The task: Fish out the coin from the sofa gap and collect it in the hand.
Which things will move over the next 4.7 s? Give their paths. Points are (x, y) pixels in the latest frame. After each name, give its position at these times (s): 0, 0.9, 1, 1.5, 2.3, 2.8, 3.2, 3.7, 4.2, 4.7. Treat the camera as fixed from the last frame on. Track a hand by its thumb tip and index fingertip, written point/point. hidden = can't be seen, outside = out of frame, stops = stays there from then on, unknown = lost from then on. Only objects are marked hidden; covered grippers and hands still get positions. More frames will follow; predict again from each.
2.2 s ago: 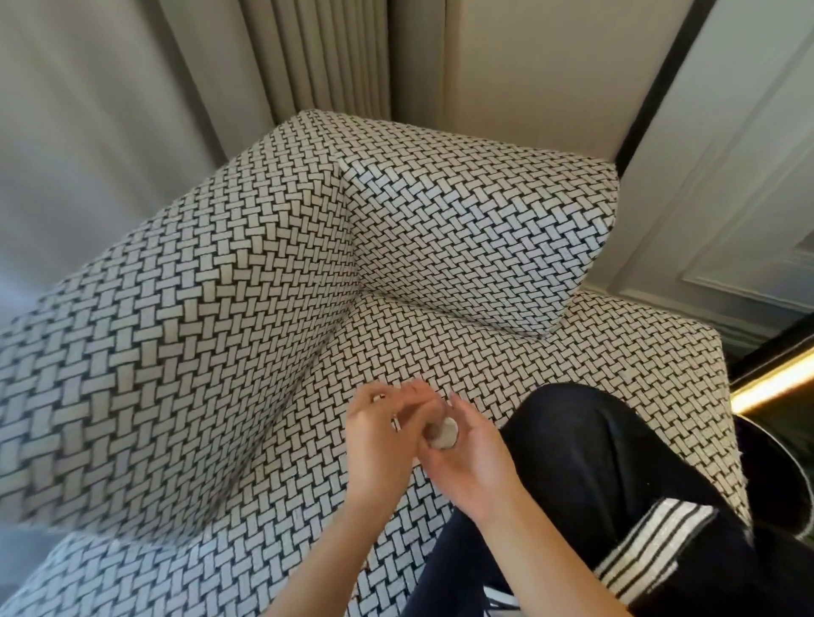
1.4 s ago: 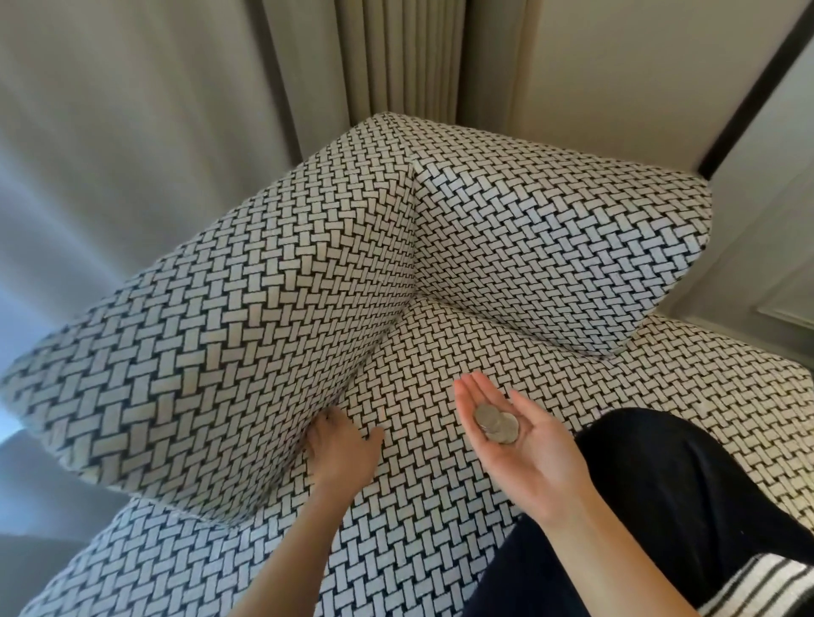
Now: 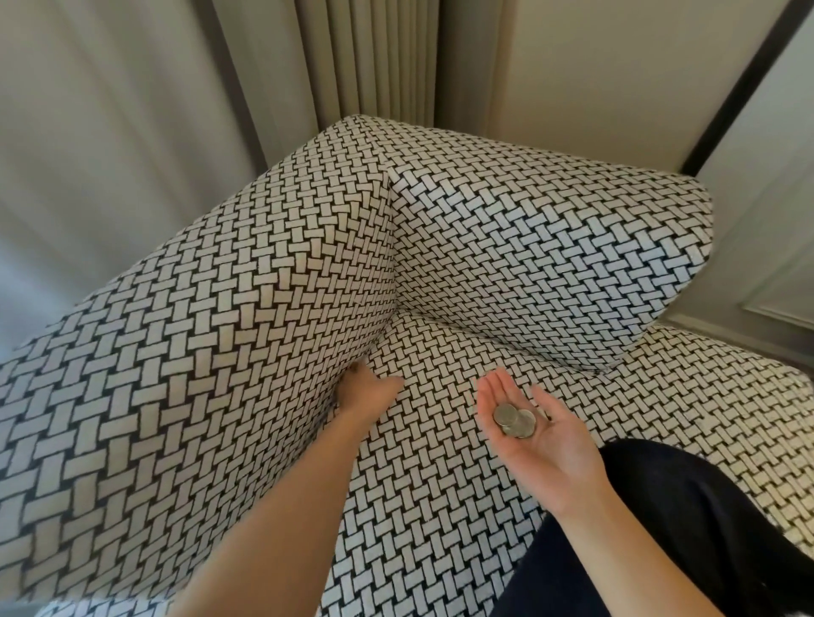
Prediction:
bunch of silver coins: (515, 420) (523, 349) (524, 352) (550, 354) (578, 354) (578, 369) (582, 366) (577, 367) (576, 368) (571, 376)
left hand: (398, 381)/(366, 360) (404, 330)/(372, 337) (402, 328)/(370, 334) (409, 363)/(379, 344) (462, 322)/(436, 321) (510, 334)/(494, 358) (534, 343)/(499, 343) (515, 349)/(492, 343) (520, 348)/(506, 352) (523, 353)/(517, 365)
right hand: (527, 383)/(488, 373) (529, 316)/(500, 310) (530, 319)/(501, 312) (554, 322)/(527, 311) (583, 326)/(560, 311) (582, 344)/(562, 330) (585, 343)/(568, 325) (580, 343)/(561, 325) (579, 344)/(563, 327) (569, 352)/(554, 336)

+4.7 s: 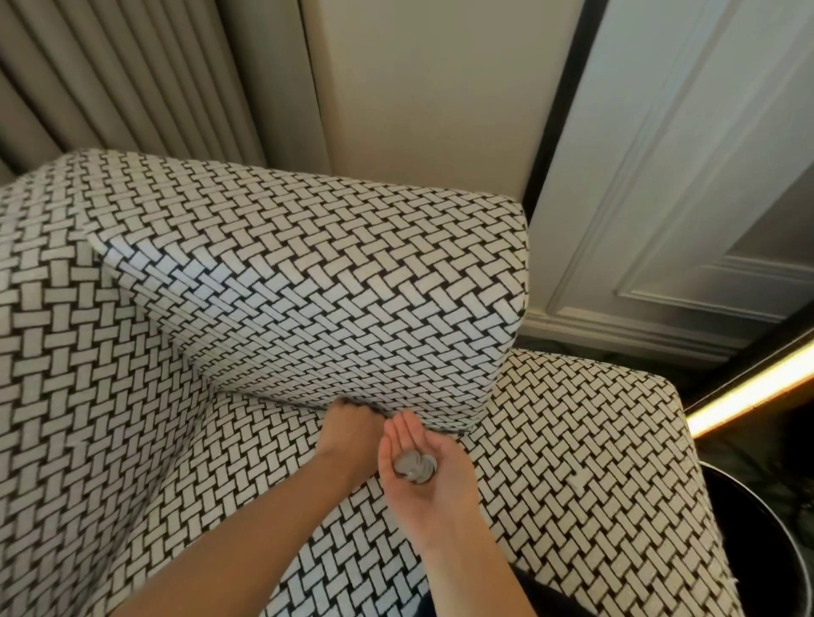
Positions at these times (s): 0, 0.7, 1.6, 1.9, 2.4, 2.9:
bunch of silver coins: (415, 466) (419, 464) (421, 459) (419, 467) (397, 497) (420, 599)
pale gold coin: hidden hidden hidden (371, 422) (307, 539) outside
left hand: (380, 420)/(368, 443) (374, 411)/(375, 424) (383, 409)/(383, 418) (386, 416)/(393, 413) (306, 529)/(326, 530) outside/(328, 545)
right hand: (411, 430)/(390, 414) (414, 432)/(394, 414) (421, 428)/(400, 410) (417, 434)/(398, 417) (393, 459)/(366, 448) (444, 547)/(369, 521)

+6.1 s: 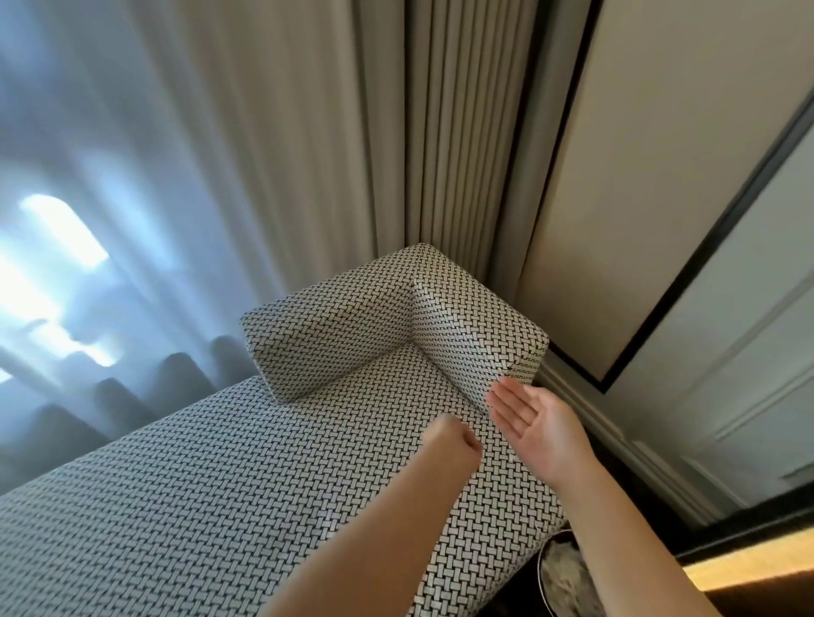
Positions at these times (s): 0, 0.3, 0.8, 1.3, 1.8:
left hand: (473, 426)/(472, 422) (490, 379)/(494, 373) (512, 308)/(521, 306) (496, 313)/(493, 307) (513, 331)/(497, 307)
right hand: (521, 387)/(498, 380) (508, 364)/(489, 362) (524, 300)/(505, 308) (514, 295)/(492, 300) (520, 298)/(498, 300)

